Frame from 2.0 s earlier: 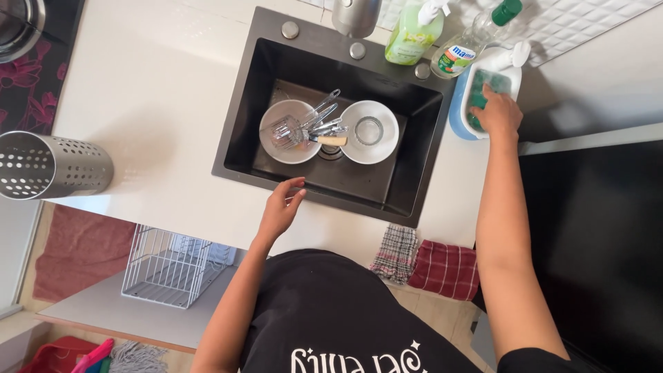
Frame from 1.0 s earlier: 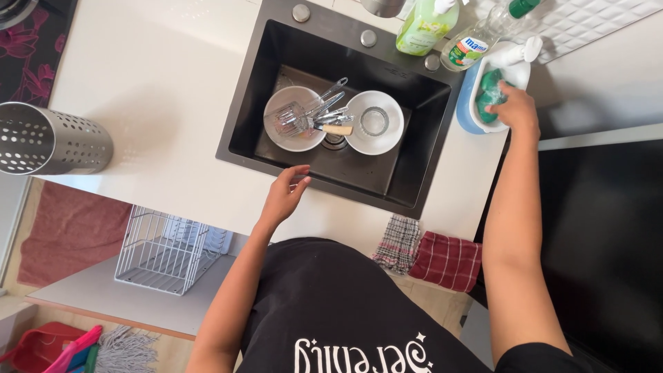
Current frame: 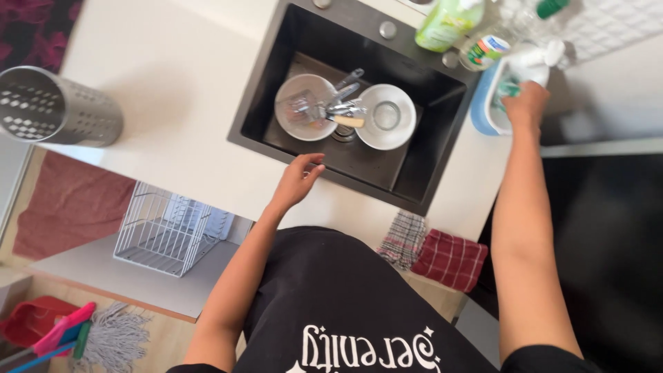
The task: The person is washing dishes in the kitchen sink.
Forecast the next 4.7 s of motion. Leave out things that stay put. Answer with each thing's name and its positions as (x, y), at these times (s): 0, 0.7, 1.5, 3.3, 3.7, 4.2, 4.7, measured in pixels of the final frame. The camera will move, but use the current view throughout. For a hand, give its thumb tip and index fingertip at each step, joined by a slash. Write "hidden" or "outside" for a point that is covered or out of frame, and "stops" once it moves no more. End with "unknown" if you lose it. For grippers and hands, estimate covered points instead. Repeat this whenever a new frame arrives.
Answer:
green sponge: (508, 93) (382, 146) outside outside (362, 93) (371, 96) (356, 103)
clear ribbed drinking glass: (304, 107) (301, 105) (321, 87) (361, 62) (356, 82) (359, 72) (353, 77)
left hand: (321, 167)/(320, 156) (311, 122)/(298, 97) (322, 113)/(312, 70) (355, 68)/(365, 65) (341, 65)/(371, 78) (353, 68)/(363, 63) (351, 75)/(341, 64)
right hand: (504, 97)/(516, 90) (378, 150)/(389, 125) outside outside (366, 89)/(376, 77) (371, 103)/(373, 74) (359, 106)/(369, 93)

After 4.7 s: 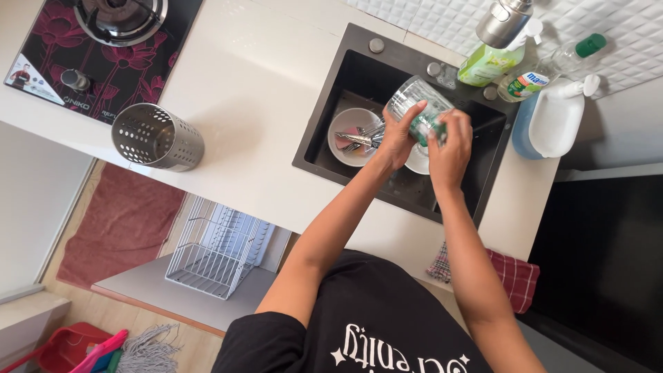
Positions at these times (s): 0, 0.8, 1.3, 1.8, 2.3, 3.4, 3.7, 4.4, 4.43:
green sponge: (428, 127) (422, 131) (418, 125) (426, 126) (420, 143) (429, 133) (422, 129) (426, 124) (427, 125)
clear ribbed drinking glass: (418, 107) (416, 111) (410, 108) (419, 113) (420, 120) (429, 123) (417, 123) (422, 118) (423, 119)
left hand: (421, 104)/(404, 97) (417, 110)/(394, 101) (407, 100)/(389, 109) (423, 105)/(400, 103) (430, 110)/(406, 102) (429, 122)/(426, 86) (425, 107)/(416, 93) stops
right hand: (430, 130)/(441, 118) (434, 125)/(424, 120) (424, 141)/(424, 121) (415, 155)/(411, 133) (411, 151)/(413, 121) (422, 146)/(419, 123) (407, 155)/(402, 131) (415, 146)/(412, 124) (416, 145)/(411, 124)

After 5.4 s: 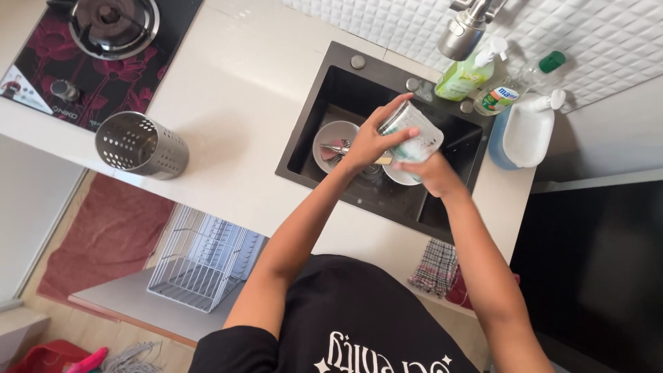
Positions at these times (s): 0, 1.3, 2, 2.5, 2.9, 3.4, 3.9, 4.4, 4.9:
green sponge: (412, 145) (416, 117) (420, 135) (410, 132) (392, 142) (418, 115) (412, 175) (416, 172) (423, 204)
clear ribbed drinking glass: (411, 133) (407, 127) (405, 147) (388, 141) (396, 136) (397, 139) (387, 172) (395, 166) (413, 198)
left hand: (413, 135)/(409, 98) (378, 130)/(389, 130) (395, 135)/(392, 145) (389, 128)/(375, 129) (383, 125)/(411, 130) (397, 130)/(399, 122) (391, 172)/(402, 160) (398, 173)/(402, 156) (371, 158)/(366, 153)
right hand: (399, 166)/(399, 139) (402, 133)/(412, 116) (415, 126)/(411, 117) (401, 141)/(407, 123) (391, 165)/(387, 148) (417, 131)/(419, 112) (409, 184)/(402, 180) (404, 185)/(395, 168) (408, 210)/(406, 195)

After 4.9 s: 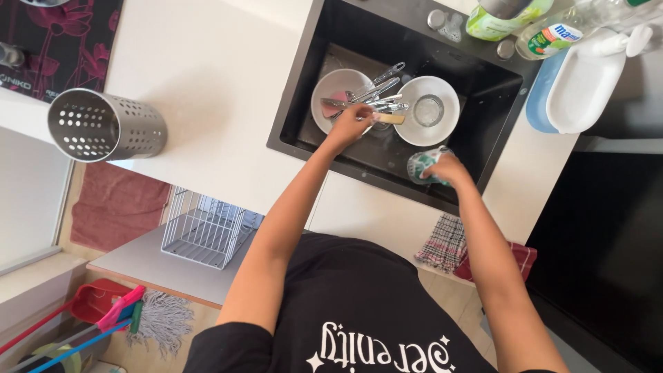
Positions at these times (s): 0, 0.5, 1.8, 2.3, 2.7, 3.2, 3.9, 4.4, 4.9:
green sponge: (437, 169) (440, 175) (449, 113) (451, 130) (584, 82) (572, 79) (508, 94) (403, 119) (403, 117)
clear ribbed drinking glass: (428, 110) (428, 110) (432, 103) (438, 106) (395, 98) (400, 101) (400, 115) (385, 123) (375, 119)
left hand: (378, 119)/(372, 111) (366, 115)/(360, 111) (396, 126)/(391, 123) (420, 105)/(420, 93) (364, 85)/(396, 83) (369, 96)/(401, 94) (373, 93)/(404, 95) (390, 87)/(398, 94) (400, 93)/(396, 73)
right hand: (420, 176)/(419, 157) (413, 168)/(418, 166) (425, 117)/(459, 95) (444, 124)/(454, 99) (568, 77)/(599, 75) (551, 91)/(580, 72) (546, 103)/(529, 91) (402, 137)/(389, 116) (392, 130)/(384, 108)

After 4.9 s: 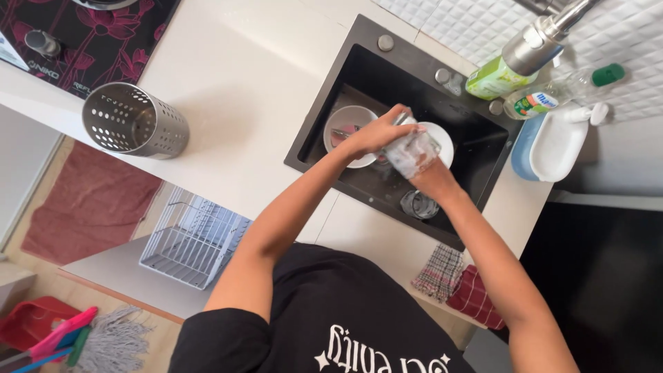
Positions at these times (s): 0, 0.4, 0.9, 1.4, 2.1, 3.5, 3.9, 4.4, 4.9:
green sponge: (413, 153) (430, 134) (415, 120) (417, 161) (428, 160) (447, 153) (483, 193) (535, 176) (549, 140)
clear ribbed drinking glass: (408, 146) (429, 127) (416, 117) (413, 118) (418, 129) (416, 140) (401, 177) (380, 183) (382, 184)
left hand: (419, 130)/(414, 115) (432, 124)/(429, 83) (404, 107)/(424, 106) (418, 113)/(411, 90) (415, 123)/(416, 99) (414, 148)/(414, 141) (396, 194)/(398, 192) (375, 200)/(376, 201) (393, 193)/(396, 192)
right hand: (402, 164)/(396, 144) (433, 134)/(426, 112) (414, 131)/(415, 109) (435, 152)/(422, 135) (446, 125)/(428, 115) (448, 136)/(442, 126) (499, 183)/(485, 179) (556, 167)/(537, 162) (544, 138)/(553, 134)

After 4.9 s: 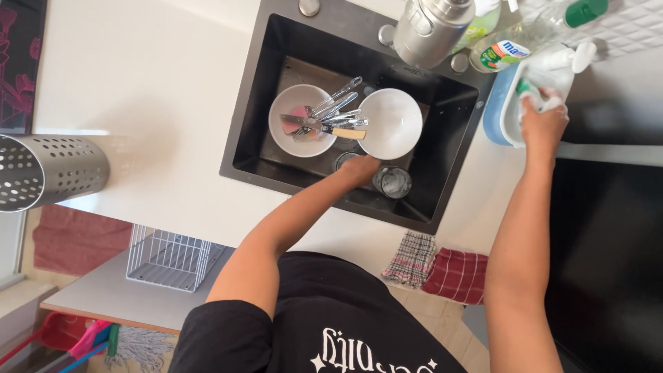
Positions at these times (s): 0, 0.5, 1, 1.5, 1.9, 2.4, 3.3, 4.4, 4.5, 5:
green sponge: (532, 96) (525, 108) (538, 103) (422, 129) (373, 125) (350, 101) (366, 103) (378, 221) (379, 216) (355, 136)
white bowl: (388, 124) (388, 122) (393, 123) (407, 126) (372, 155) (332, 170) (321, 173) (340, 193) (344, 184) (355, 170)
left hand: (366, 174)/(370, 171) (375, 159)/(374, 155) (398, 144)/(398, 138) (395, 124)/(403, 121) (367, 146)/(372, 136) (330, 138)/(342, 125) (323, 145)/(335, 129) (321, 129)/(345, 140) (321, 128)/(345, 136) (330, 125)/(341, 99)
right hand: (526, 95)/(538, 88) (509, 108)/(530, 98) (535, 103)/(552, 99) (420, 136)/(432, 119) (375, 125)/(374, 105) (362, 126)/(355, 92) (359, 124)/(368, 91) (365, 233)/(365, 213) (367, 231)/(364, 211) (351, 161)/(343, 141)

